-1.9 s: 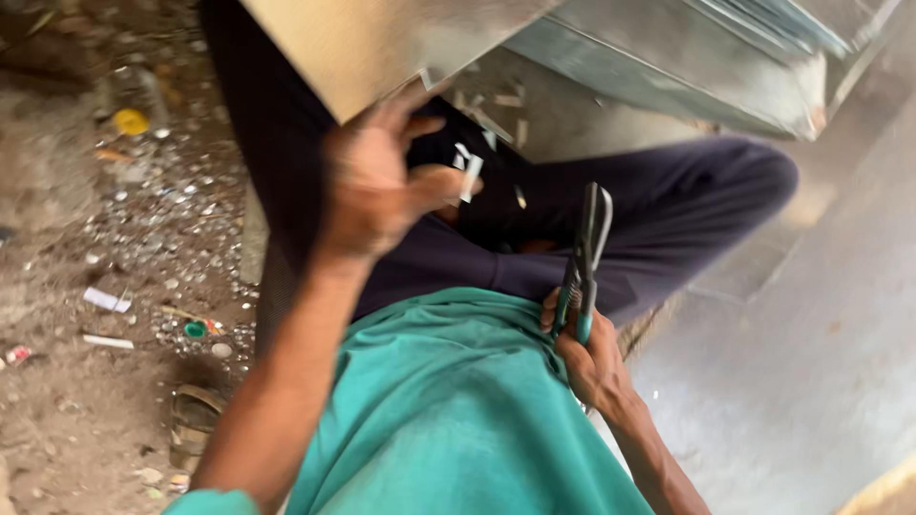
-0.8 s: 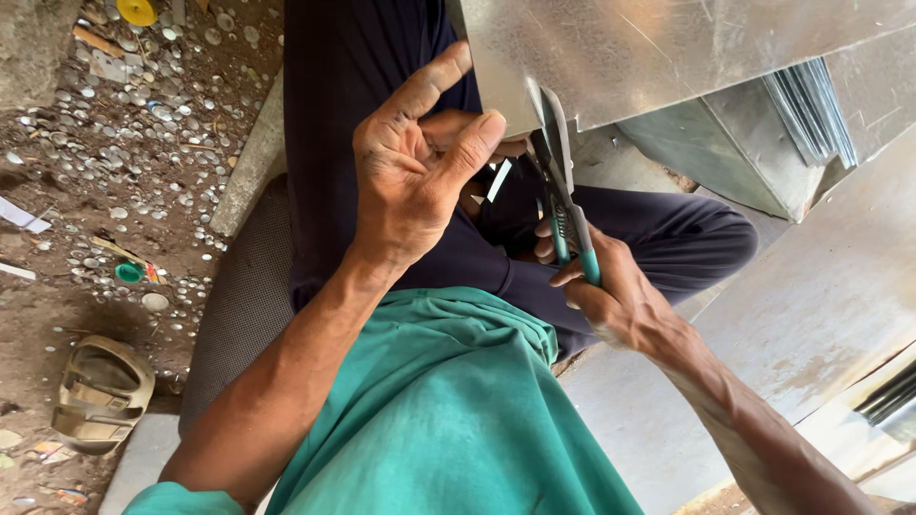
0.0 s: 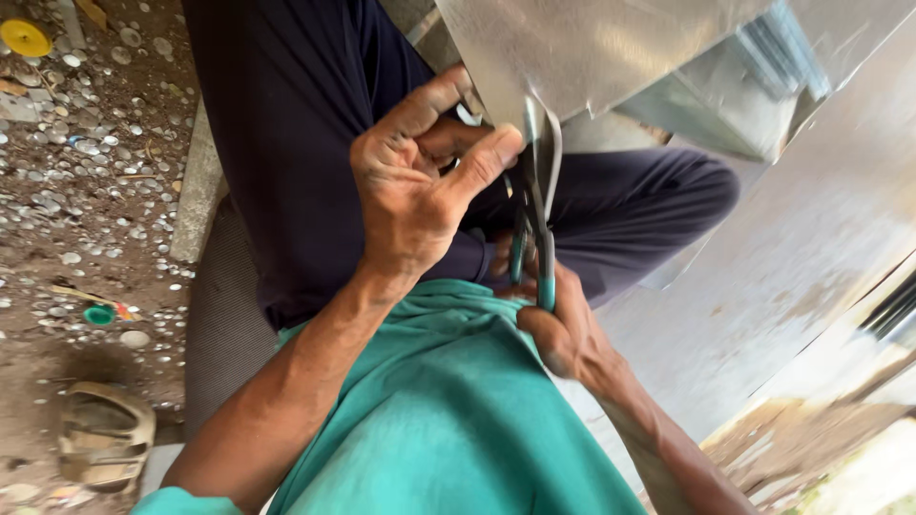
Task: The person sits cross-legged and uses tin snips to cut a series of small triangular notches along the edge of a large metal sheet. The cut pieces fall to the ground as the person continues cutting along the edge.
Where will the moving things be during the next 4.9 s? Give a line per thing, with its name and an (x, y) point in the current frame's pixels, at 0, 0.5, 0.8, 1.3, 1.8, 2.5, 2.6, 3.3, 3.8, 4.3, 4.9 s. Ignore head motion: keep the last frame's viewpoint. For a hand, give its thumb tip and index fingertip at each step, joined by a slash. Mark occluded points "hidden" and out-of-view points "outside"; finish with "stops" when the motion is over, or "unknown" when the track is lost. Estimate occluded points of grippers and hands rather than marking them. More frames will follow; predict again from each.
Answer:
tin snips with teal handles: (537, 203) (543, 197) (556, 249) (553, 267) (585, 273) (582, 249) (575, 244) (568, 259) (526, 283) (513, 222) (539, 256)
large galvanized metal sheet: (587, 50) (601, 69) (597, 65) (530, 16) (597, 6) (616, 100) (617, 99) (592, 121) (664, 181) (673, 173) outside
left hand: (501, 137)/(473, 65) (511, 147)/(503, 79) (552, 138)/(554, 74) (489, 87)/(506, 93) (580, 118)/(590, 114) (648, 208)/(649, 196) (646, 207)/(649, 196) (633, 210)/(636, 200) (519, 171)/(524, 150) (516, 177)/(471, 133) (762, 134)/(692, 188)
right hand: (531, 316)/(499, 248) (536, 291)/(521, 273) (543, 322)/(523, 285) (526, 344)/(513, 306) (540, 341)/(536, 293) (542, 320)/(540, 279) (535, 314)/(528, 288) (533, 320)/(523, 302) (528, 369)/(508, 323) (523, 307)/(513, 297) (520, 319)/(515, 312)

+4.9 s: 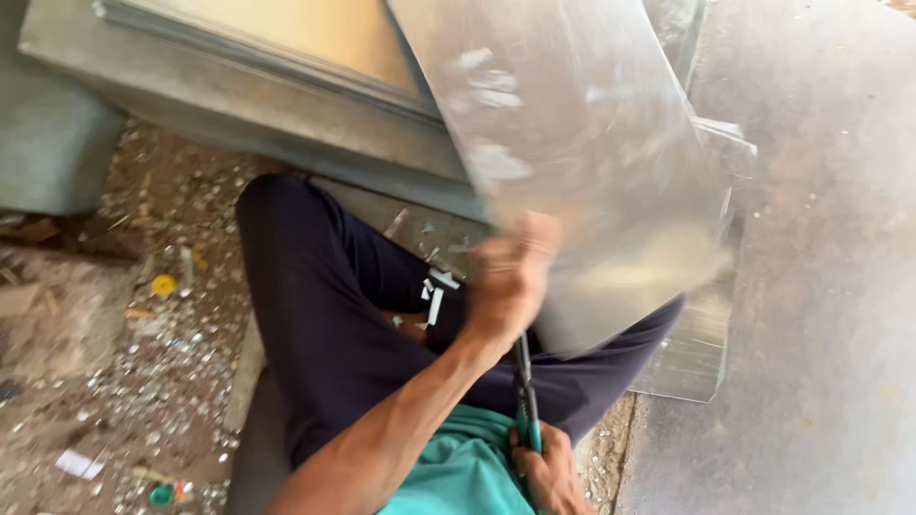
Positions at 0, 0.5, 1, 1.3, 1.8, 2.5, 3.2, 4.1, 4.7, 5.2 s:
tin snips with teal handles: (525, 389) (547, 399) (489, 310) (496, 296) (579, 353) (536, 322) (537, 323) (555, 340) (510, 317) (490, 298)
large galvanized metal sheet: (565, 157) (530, 171) (483, 180) (480, 181) (508, 196) (543, 215) (538, 229) (482, 211) (495, 203) (486, 201)
left hand: (569, 236)/(559, 281) (367, 252)/(375, 248) (376, 286)/(355, 285) (380, 289)/(339, 298) unknown
right hand: (522, 456)/(517, 451) (564, 456)/(548, 454) (554, 363)/(521, 341) (556, 326)/(536, 319) (611, 403)/(601, 407) (565, 393)/(541, 369) (589, 374)/(575, 376) (533, 397)/(522, 390) (539, 392)/(498, 350) (520, 372)/(485, 331)

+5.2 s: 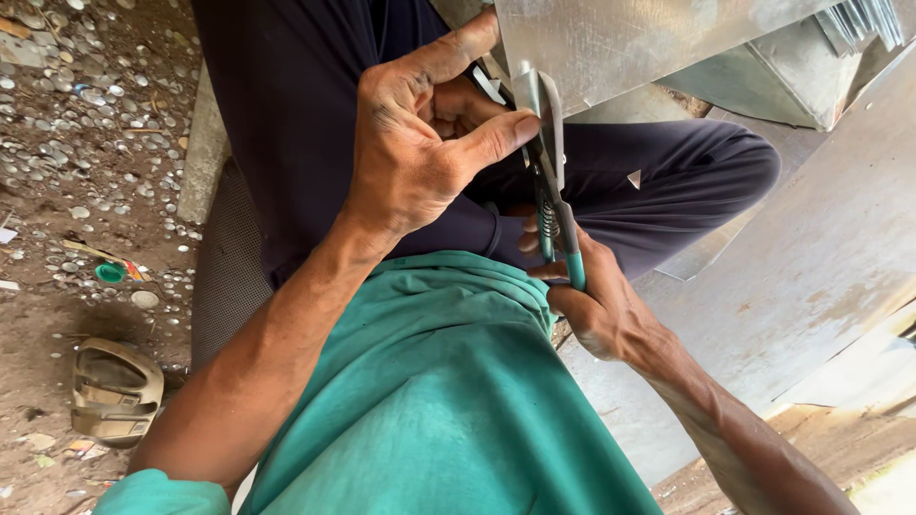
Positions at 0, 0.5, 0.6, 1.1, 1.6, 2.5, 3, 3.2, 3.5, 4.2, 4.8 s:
tin snips with teal handles: (552, 186) (567, 190) (574, 224) (614, 245) (613, 249) (595, 274) (564, 245) (578, 250) (581, 247) (593, 250) (576, 252)
large galvanized metal sheet: (630, 40) (657, 46) (655, 51) outside (695, 44) (870, 72) outside (911, 196) (790, 278) (792, 219) (792, 219)
large galvanized metal sheet: hidden hidden hidden hidden hidden hidden hidden outside outside outside (773, 2)
left hand: (522, 125)/(491, 21) (521, 130)/(524, 61) (528, 134)/(534, 81) (711, 198)/(706, 181) (769, 222)/(766, 204) (767, 210)/(870, 110) outside outside outside unknown
right hand: (566, 302)/(530, 226) (585, 292)/(565, 269) (580, 302)/(566, 281) (550, 312)/(554, 252) (546, 310)/(551, 271) (535, 324)/(528, 319) (509, 301)/(506, 292) (521, 303)/(517, 292) (529, 301)/(523, 286) (536, 305)/(534, 287) (537, 317)/(526, 304)

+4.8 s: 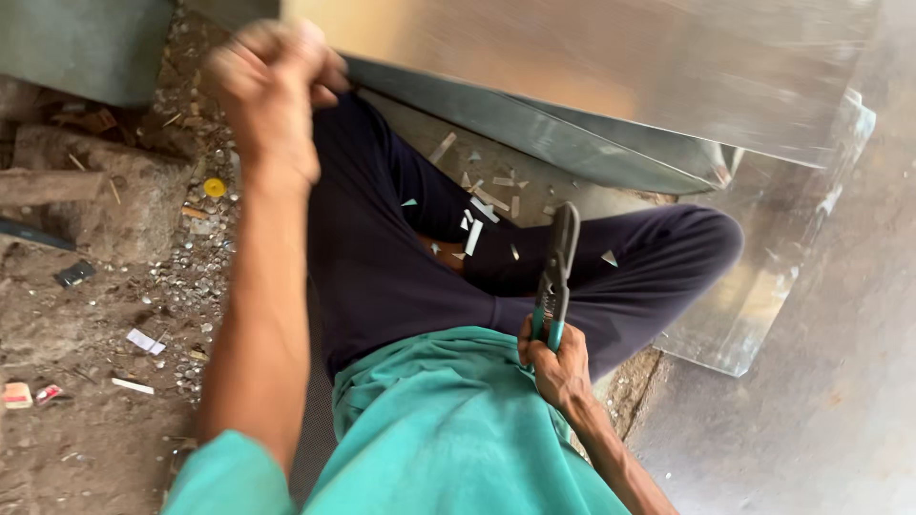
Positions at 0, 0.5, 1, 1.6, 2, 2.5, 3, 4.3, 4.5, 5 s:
tin snips with teal handles: (555, 279) (477, 224) (486, 212) (535, 247) (537, 230) (544, 227) (547, 250) (518, 259) (504, 225) (467, 199)
large galvanized metal sheet: (587, 60) (538, 67) (549, 88) (439, 103) (432, 112) (431, 101) (371, 77) (457, 108) (420, 95) (370, 90)
left hand: (323, 20)/(327, 39) (430, 127)/(432, 117) (421, 67)/(412, 121) (526, 139)/(540, 149) (515, 145)/(531, 155) (518, 133)/(530, 131) (508, 146)/(498, 136) (454, 88)/(467, 96) (381, 123)/(367, 98) (381, 166)/(352, 123)
right hand: (537, 345)/(525, 335) (474, 309)/(455, 271) (483, 288)/(474, 282) (500, 323)/(494, 270) (507, 312)/(500, 256) (530, 287)/(520, 277) (527, 314)/(517, 316) (527, 343)/(503, 303) (531, 312)/(497, 274) (516, 251)/(493, 241)

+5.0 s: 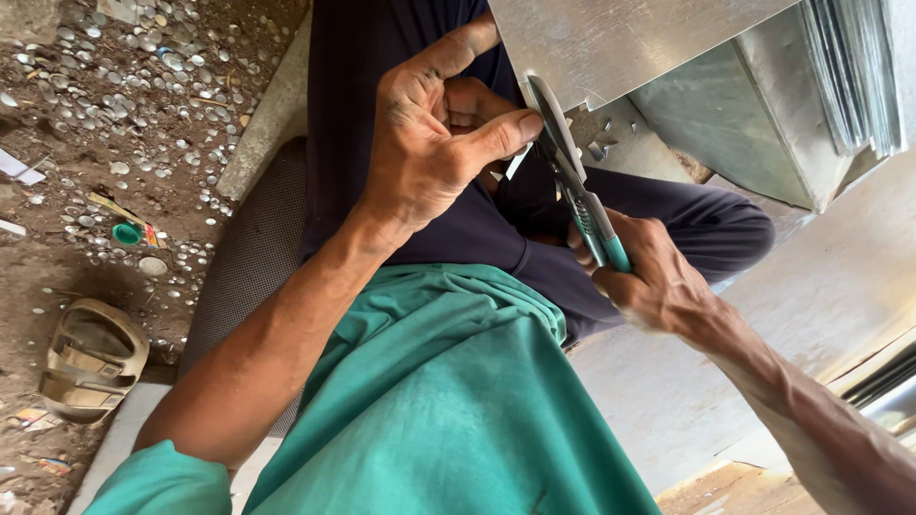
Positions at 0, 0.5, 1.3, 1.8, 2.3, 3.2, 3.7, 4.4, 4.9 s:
tin snips with teal handles: (575, 179) (627, 285) (578, 222) (569, 211) (575, 269) (604, 152) (622, 164) (610, 253) (613, 200)
large galvanized metal sheet: (615, 43) (681, 92) (768, 154) (795, 171) outside outside outside (813, 78) (804, 124)
left hand: (528, 124)/(510, 30) (652, 218)/(643, 200) (596, 126)/(605, 102) (630, 115)/(614, 87) (808, 196)/(790, 166) (533, 45)/outside outside (748, 92)/(751, 99) (686, 107)/(691, 101)
right hand: (606, 272)/(581, 241) (611, 365)/(600, 323) (563, 332)/(548, 274) (567, 294)/(558, 292) (551, 318)/(548, 316) (655, 251)/(618, 210) (698, 232)/(671, 233) (586, 320)/(576, 298) (559, 278)/(552, 247)

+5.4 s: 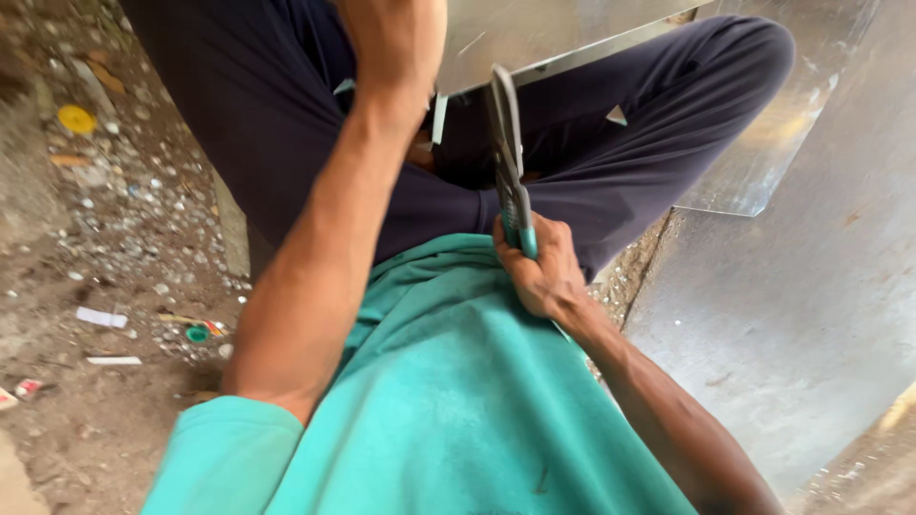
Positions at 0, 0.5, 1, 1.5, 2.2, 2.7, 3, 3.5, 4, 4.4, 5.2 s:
tin snips with teal handles: (511, 164) (595, 159) (600, 155) (533, 171) (497, 137) (486, 131) (489, 127) (493, 138) (553, 192) (570, 192) (630, 154)
right hand: (517, 255)/(509, 250) (555, 261)/(543, 217) (553, 248)/(546, 240) (570, 272)/(522, 220) (551, 230)/(512, 198) (543, 228)/(514, 188) (542, 213)/(520, 199) (548, 216)/(538, 213) (540, 271)/(529, 264) (541, 268)/(530, 259) (573, 240)/(566, 184)

